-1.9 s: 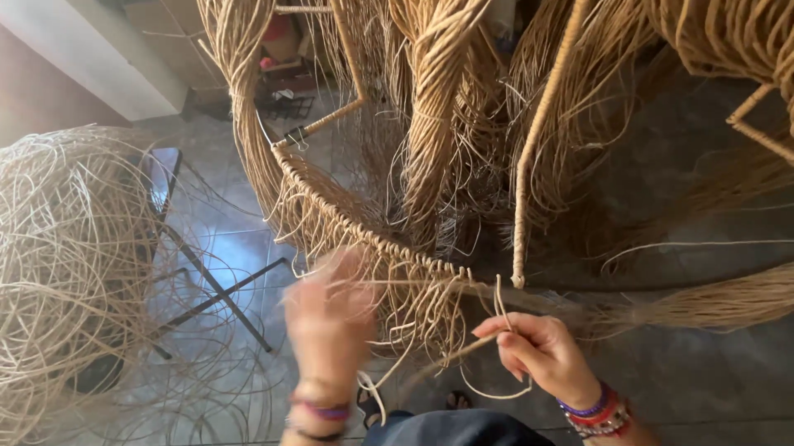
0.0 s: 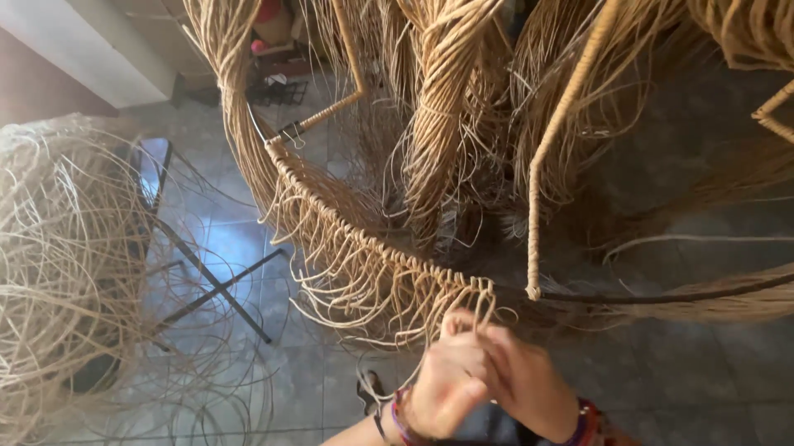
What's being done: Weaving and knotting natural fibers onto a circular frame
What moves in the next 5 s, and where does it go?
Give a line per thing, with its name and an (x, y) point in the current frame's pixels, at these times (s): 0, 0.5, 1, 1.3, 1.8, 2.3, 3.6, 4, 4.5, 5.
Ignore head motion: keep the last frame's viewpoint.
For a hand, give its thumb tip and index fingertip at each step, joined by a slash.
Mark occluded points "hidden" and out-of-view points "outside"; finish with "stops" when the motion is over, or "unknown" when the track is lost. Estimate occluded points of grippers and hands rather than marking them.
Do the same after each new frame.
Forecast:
tan fiber strand: (480, 307) (466, 296) (449, 305) hidden hidden hidden hidden hidden hidden hidden
tan fiber strand: hidden hidden hidden hidden hidden hidden outside (9, 273) outside (26, 265)
left hand: (482, 377)/(494, 401) (451, 357)/(439, 371) (383, 373)/(417, 376) (211, 368)/(233, 360) outside/(7, 372) outside (69, 282)/(73, 284) outside outside outside/(7, 282)
right hand: (477, 370)/(476, 338) (482, 290)/(510, 295) (470, 314)/(472, 297) (275, 393)/(255, 381) (63, 390)/(36, 369) (26, 309)/outside (0, 255)/(2, 269) (78, 274)/(94, 282) (59, 274)/(74, 287) (78, 277)/(90, 292)

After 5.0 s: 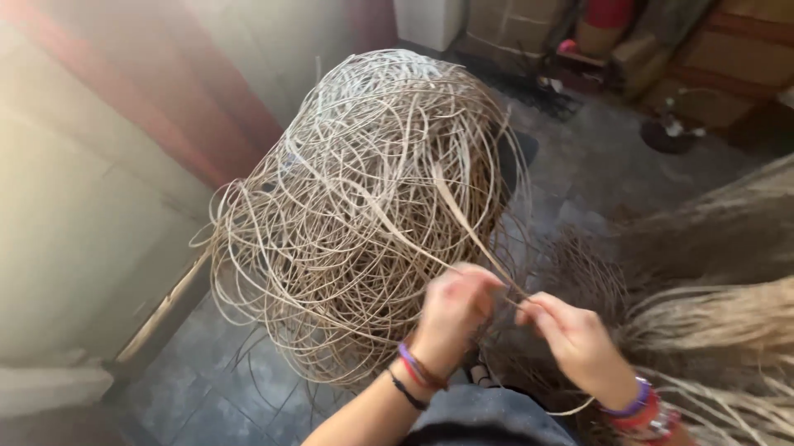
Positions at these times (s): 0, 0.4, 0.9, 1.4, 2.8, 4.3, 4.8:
tan fiber strand: (496, 266) (547, 356) (588, 410) (661, 419) outside outside outside
left hand: (485, 275)/(493, 285) (507, 317)/(523, 330) (533, 333)/(545, 353) outside outside outside outside
right hand: (536, 310)/(524, 324) (594, 392)/(575, 389) outside outside outside outside outside

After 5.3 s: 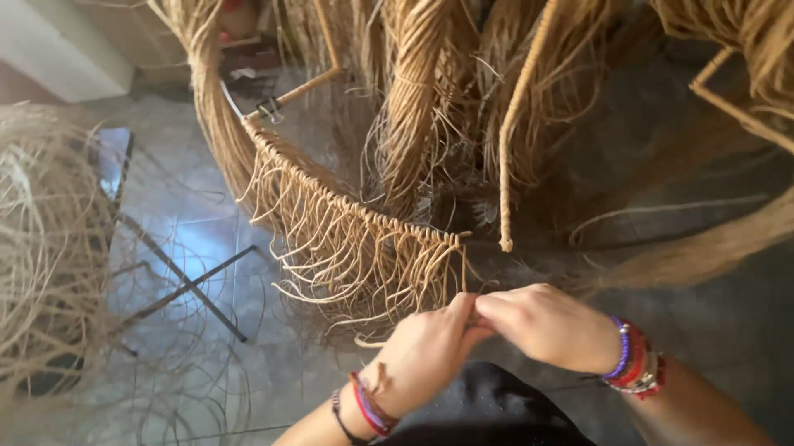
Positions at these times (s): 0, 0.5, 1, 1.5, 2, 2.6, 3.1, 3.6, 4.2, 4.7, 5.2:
tan fiber strand: (473, 317) (464, 310) (462, 308) (489, 324) (470, 246) (503, 274) (501, 290) (494, 280) (492, 270) (513, 290) (502, 289)
left hand: (488, 331)/(470, 318) (425, 318)/(424, 342) (426, 323)/(427, 342) (460, 366)/(467, 375) (498, 277)/(467, 242) (519, 335)/(508, 331) (479, 252)/(469, 237) (426, 313)/(410, 322) (431, 277)/(431, 241) (470, 276)/(489, 242) (412, 269)/(424, 252)
right hand: (487, 326)/(495, 331) (514, 298)/(493, 291) (513, 306)/(516, 311) (546, 301)/(523, 293) (494, 246)/(489, 243) (516, 317)/(499, 301) (519, 284)/(508, 279) (504, 288)/(498, 305) (502, 298)/(481, 308) stops

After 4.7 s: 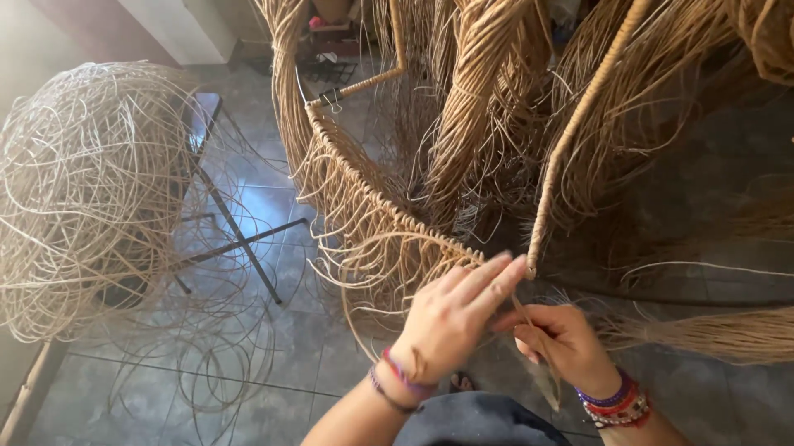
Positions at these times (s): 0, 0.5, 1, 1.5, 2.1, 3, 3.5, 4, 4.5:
tan fiber strand: (524, 316) (512, 312) (491, 305) (491, 300) (477, 296) (477, 290) (475, 297) (456, 303) hidden
left hand: (478, 290)/(505, 262) (423, 270)/(438, 257) (353, 265)/(367, 238) (472, 333)/(504, 301) (420, 184)/(434, 239) (443, 316)/(457, 362) (437, 308)/(432, 351) (469, 309)/(462, 309) (229, 304)/(254, 296)
right hand: (517, 325)/(494, 326) (514, 326)/(493, 326) (511, 327)/(491, 325) (499, 311)/(497, 320) (495, 317)/(488, 298) (477, 347)/(477, 319) (497, 277)/(511, 275) (476, 261)/(508, 270) (283, 337)/(265, 318)

